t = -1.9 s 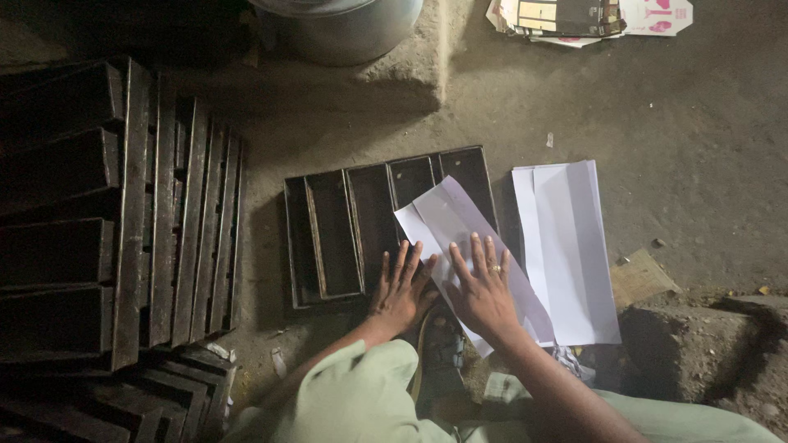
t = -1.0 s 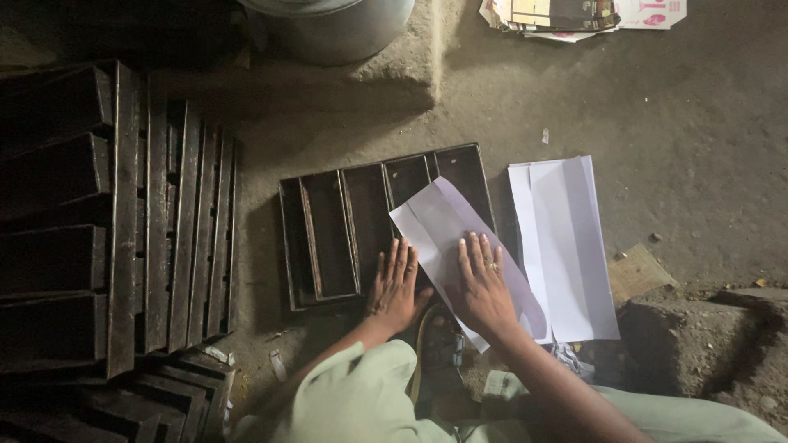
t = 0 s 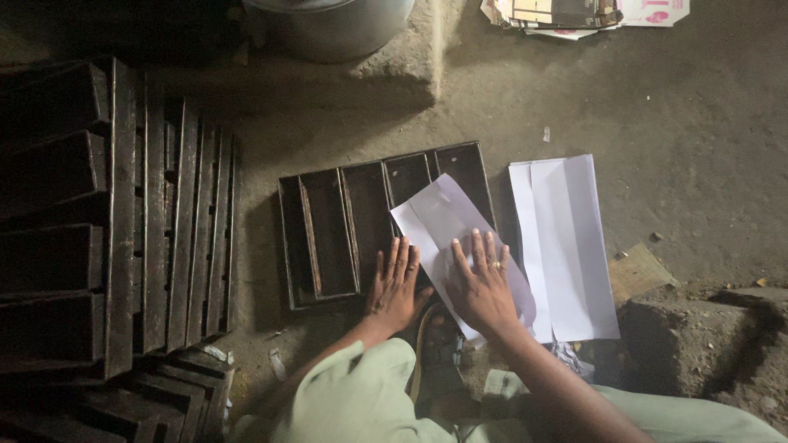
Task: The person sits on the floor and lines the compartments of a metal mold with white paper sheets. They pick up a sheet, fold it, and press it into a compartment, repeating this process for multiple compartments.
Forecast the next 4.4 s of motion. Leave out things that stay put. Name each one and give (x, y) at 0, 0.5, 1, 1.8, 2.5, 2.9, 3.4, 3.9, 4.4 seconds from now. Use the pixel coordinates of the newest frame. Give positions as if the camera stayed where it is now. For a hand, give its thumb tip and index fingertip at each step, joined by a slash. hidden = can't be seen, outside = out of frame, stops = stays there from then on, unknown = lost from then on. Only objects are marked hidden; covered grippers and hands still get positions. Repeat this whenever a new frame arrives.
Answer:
dark metal four-compartment mold: (383, 225) (385, 224) (377, 180) (384, 223) stops
white paper sheet: (465, 256) (484, 256) (545, 200) (536, 219) (447, 276) (454, 282) (469, 243) (459, 223) (456, 215)
left hand: (433, 288)/(413, 245) (411, 256)/(378, 221) (375, 228)/(367, 200) (412, 255)/(400, 231) (448, 211)/(454, 211) (456, 209)/(467, 209) (454, 159)/(455, 162) (438, 239)/(454, 223) (459, 280)/(449, 276)
right hand: (446, 281)/(455, 238) (515, 243)/(513, 234) (571, 226)/(565, 219) (567, 233)/(559, 231) (484, 247)/(476, 244) (493, 221)/(479, 213) (497, 250)/(509, 209) (503, 303)/(478, 282) (473, 306)/(476, 280)

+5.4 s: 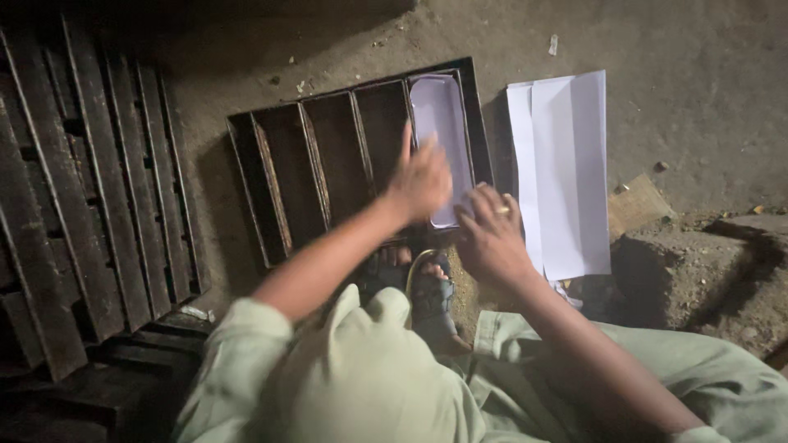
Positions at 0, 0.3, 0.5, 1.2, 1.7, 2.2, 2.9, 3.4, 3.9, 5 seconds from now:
dark metal four-compartment mold: (359, 162) (359, 162) (359, 162) (359, 162) (359, 162) (359, 162) (359, 162) (359, 162) (359, 162) (376, 159)
white paper sheet: (559, 176) (559, 176) (557, 172) (543, 181) (442, 204) (434, 217) (394, 177) (395, 162) (397, 162) (373, 155)
left hand: (449, 179)/(440, 175) (439, 130)/(439, 115) (388, 104)/(384, 71) (482, 178)/(469, 139) (423, 147)/(413, 164) (442, 138)/(443, 137) (380, 96)/(387, 72) (413, 236)/(396, 232) (402, 142)/(399, 130) (314, 193)/(274, 177)
right hand: (462, 240)/(456, 216) (468, 235)/(466, 215) (524, 208)/(539, 205) (484, 213)/(488, 208) (464, 150)/(456, 146) (463, 154)/(450, 134) (444, 247)/(428, 216) (421, 256)/(418, 232) (414, 262)/(400, 225) (537, 220)/(545, 219)

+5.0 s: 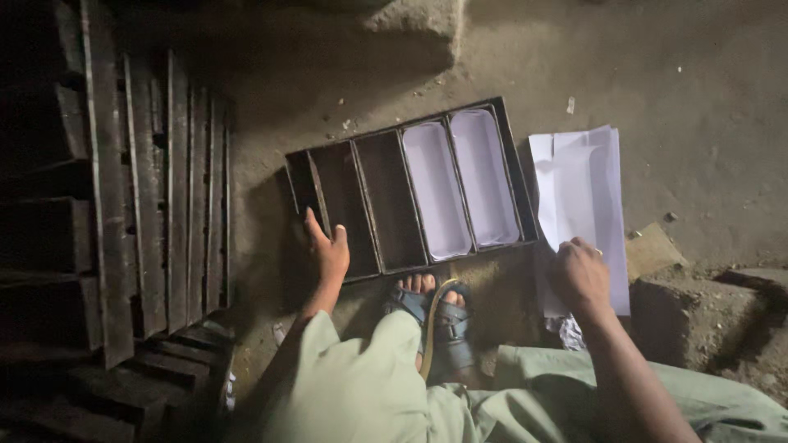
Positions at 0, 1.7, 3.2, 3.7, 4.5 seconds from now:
white paper sheet: (579, 218) (438, 228) (397, 214) (394, 202) (394, 202)
left hand: (340, 222)/(305, 204) (419, 163)/(428, 154) (375, 149)/(373, 121) (401, 265)/(394, 264) (397, 261)/(389, 260)
right hand: (553, 263)/(560, 262) (459, 173)/(453, 173) (437, 284)/(428, 247) (418, 287)/(414, 272) (421, 287)/(418, 272)

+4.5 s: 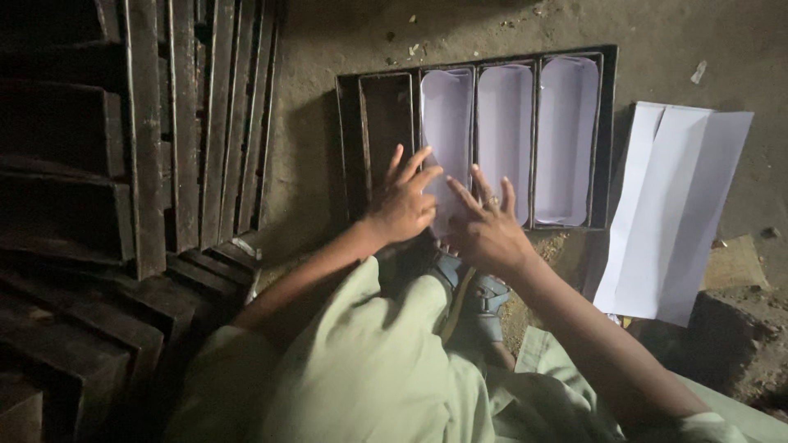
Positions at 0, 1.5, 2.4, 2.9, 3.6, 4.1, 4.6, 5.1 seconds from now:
white paper sheet: (671, 212) (671, 212) (537, 180) (460, 185) (438, 207) (395, 170) (394, 159) (398, 147)
left hand: (434, 214)/(425, 211) (435, 219)/(424, 209) (502, 171)/(501, 153) (446, 126)/(453, 113) (457, 122)/(459, 118) (384, 66)/(388, 62) (363, 223)/(385, 208) (400, 220)/(389, 221)
right hand: (454, 247)/(454, 230) (641, 240)/(647, 219) (484, 248)/(488, 222) (495, 126)/(488, 122) (483, 142)/(474, 124) (432, 242)/(442, 191) (436, 241)/(412, 218) (413, 252)/(412, 220)

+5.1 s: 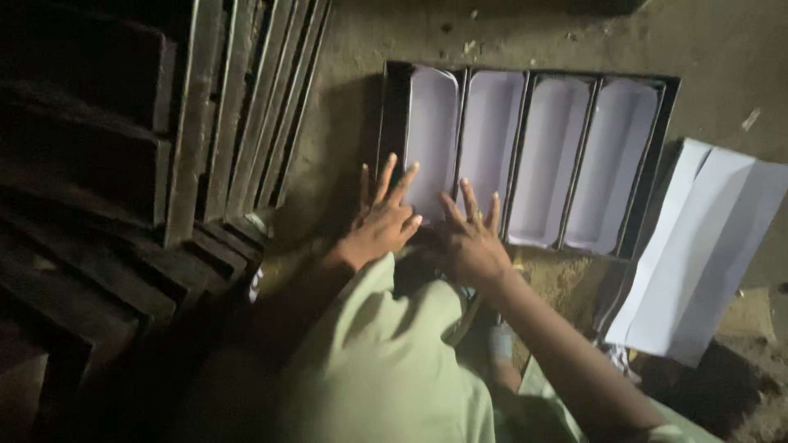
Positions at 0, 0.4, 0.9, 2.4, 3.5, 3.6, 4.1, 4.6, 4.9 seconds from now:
dark metal four-compartment mold: (101, 55) (101, 55) (101, 55) (513, 174) (507, 162) stops
white paper sheet: (696, 250) (696, 250) (696, 250) (696, 250) (676, 252) (671, 248) (578, 269) (574, 273) (577, 244)
left hand: (418, 220)/(406, 218) (438, 122)/(444, 98) (258, 69)/(228, 31) (468, 256)/(477, 236) (586, 223)/(575, 198) (612, 210)/(612, 182) (589, 176)/(595, 174) (611, 181)/(635, 178) (615, 143)/(630, 147)
right hand: (427, 253)/(430, 221) (417, 261)/(409, 226) (454, 297)/(453, 261) outside (645, 265)/(644, 270) (628, 267)/(626, 264) (642, 217)/(654, 205) (636, 218)/(636, 195) (615, 244)/(649, 208)

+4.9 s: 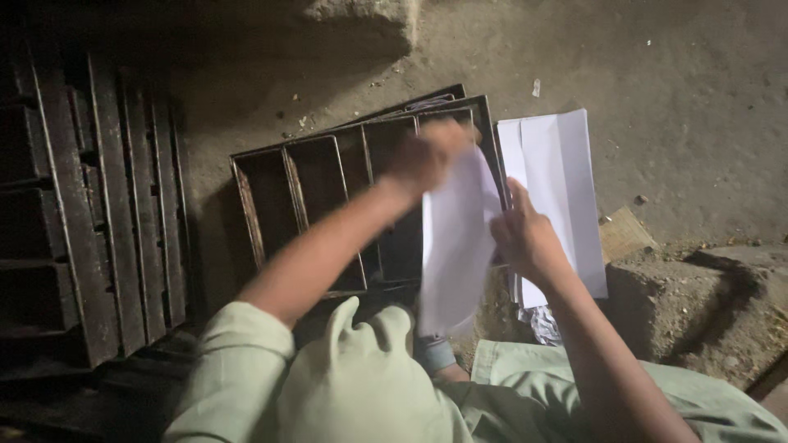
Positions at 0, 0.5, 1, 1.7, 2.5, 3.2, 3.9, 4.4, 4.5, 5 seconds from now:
white paper sheet: (458, 240) (456, 207) (449, 194) (449, 189) stops
white paper sheet: (552, 203) (552, 203) (552, 203) (552, 203) (549, 203) (532, 216) (404, 240) (400, 263) (403, 260) (403, 232)
left hand: (454, 145)/(467, 144) (427, 158)/(444, 134) (443, 249)/(436, 251) (455, 270)/(436, 264) (424, 175)/(421, 156) (478, 248)/(477, 199) (409, 173)/(412, 170) (423, 180)/(429, 182) (420, 174)/(426, 168) (406, 124)/(411, 128)
right hand: (499, 223)/(510, 183) (497, 290)/(477, 259) (471, 289)/(471, 261) (475, 297)/(471, 255) (524, 242)/(528, 230) (529, 230)/(535, 232) (461, 187)/(451, 172) (456, 198)/(449, 188) (461, 192)/(449, 189) (461, 227)/(464, 181)

